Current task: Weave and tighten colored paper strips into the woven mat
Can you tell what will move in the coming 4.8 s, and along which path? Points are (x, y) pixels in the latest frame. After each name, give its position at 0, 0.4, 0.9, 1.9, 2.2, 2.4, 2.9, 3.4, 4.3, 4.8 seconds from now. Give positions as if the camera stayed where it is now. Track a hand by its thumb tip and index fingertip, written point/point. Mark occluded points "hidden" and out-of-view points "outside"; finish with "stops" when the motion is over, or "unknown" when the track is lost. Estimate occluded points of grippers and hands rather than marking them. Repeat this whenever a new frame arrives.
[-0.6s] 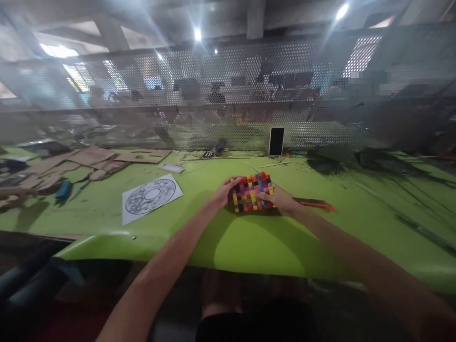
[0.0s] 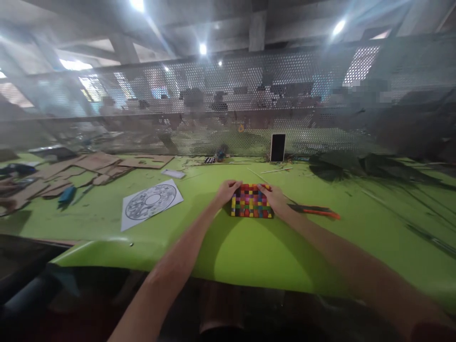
multicolored woven paper mat: (252, 200) (250, 204) (250, 200) (259, 177) (254, 169) (254, 174) (254, 173) (254, 172) (253, 178) (259, 176)
left hand: (243, 182)/(241, 189) (243, 183)/(239, 189) (242, 185)/(237, 187) (247, 192)/(247, 175) (247, 187)/(245, 178) (245, 185)/(246, 181) (244, 186)/(245, 182) (245, 183)/(242, 179) (246, 189)/(246, 183) (241, 186)/(238, 175)
right hand: (256, 184)/(257, 190) (254, 188)/(257, 194) (259, 184)/(257, 189) (270, 177)/(266, 168) (276, 173)/(270, 174) (264, 183)/(264, 176) (263, 185)/(264, 177) (263, 185)/(263, 178) (262, 188)/(262, 184) (268, 185)/(268, 177)

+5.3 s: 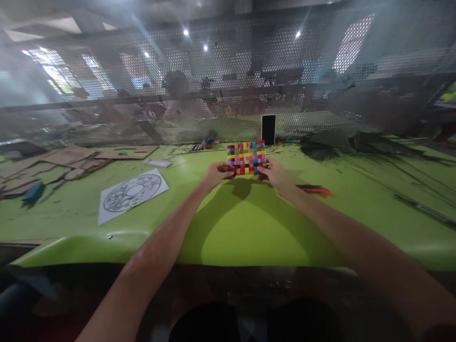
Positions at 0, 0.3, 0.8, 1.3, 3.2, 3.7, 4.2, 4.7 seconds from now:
right hand: (257, 168)/(257, 162) (254, 171)/(254, 166) (253, 173)/(252, 168) stops

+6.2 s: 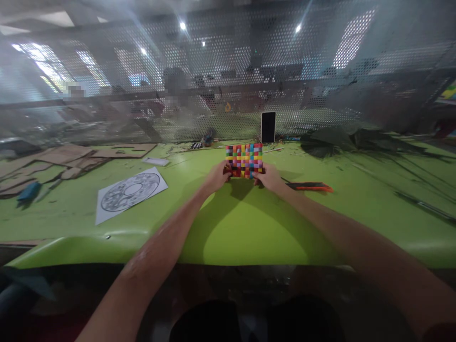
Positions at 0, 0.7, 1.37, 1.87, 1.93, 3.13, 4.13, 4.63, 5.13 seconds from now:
left hand: (230, 174)/(231, 171) (228, 175)/(229, 170) (229, 173)/(228, 163) (233, 167)/(234, 165) (234, 167)/(235, 166) (229, 163)/(230, 161) (241, 169)/(238, 162) (239, 169)/(237, 164) (245, 169)/(242, 165)
right hand: (252, 174)/(251, 171) (253, 174)/(251, 171) (252, 173)/(251, 170) (254, 167)/(254, 163) (254, 167)/(254, 163) (337, 94)/(327, 93) (256, 168)/(258, 165) (253, 171)/(253, 171) (251, 171)/(256, 170)

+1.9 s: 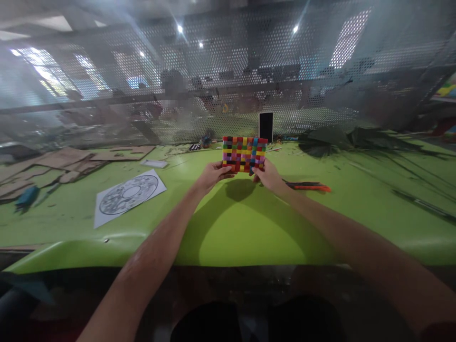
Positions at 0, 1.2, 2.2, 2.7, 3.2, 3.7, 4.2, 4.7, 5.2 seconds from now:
multicolored woven paper mat: (244, 155) (238, 156) (238, 166) (238, 167) (240, 167) (241, 166) (238, 172) (234, 174) (241, 169)
left hand: (232, 168)/(234, 166) (227, 164)/(229, 162) (239, 169)/(236, 163) (237, 169)/(235, 165) (242, 170)/(240, 166) (235, 162)/(236, 162) (220, 150)/(241, 161) (219, 151)/(240, 160) (246, 167)/(247, 163)
right hand: (252, 167)/(252, 163) (332, 94)/(322, 93) (254, 168)/(256, 165) (251, 171)/(251, 171) (249, 171)/(254, 170) (252, 171)/(251, 167) (252, 166)/(251, 164) (246, 169)/(250, 173) (248, 171)/(251, 174)

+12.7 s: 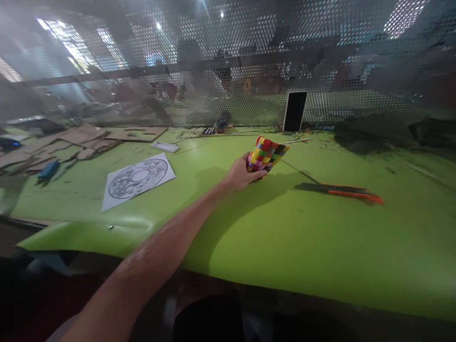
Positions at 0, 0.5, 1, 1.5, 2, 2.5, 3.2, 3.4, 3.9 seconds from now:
multicolored woven paper mat: (265, 156) (265, 155) (261, 153) (258, 152) (254, 150) (252, 144) (259, 152) (259, 151) (230, 155)
left hand: (268, 173)/(261, 160) (267, 174)/(261, 160) (264, 170)/(261, 159) (268, 165)/(261, 159) (262, 161)/(258, 157) (258, 153)/(246, 143) (255, 155)/(245, 149) (255, 156)/(246, 150) (221, 151)/(213, 139)

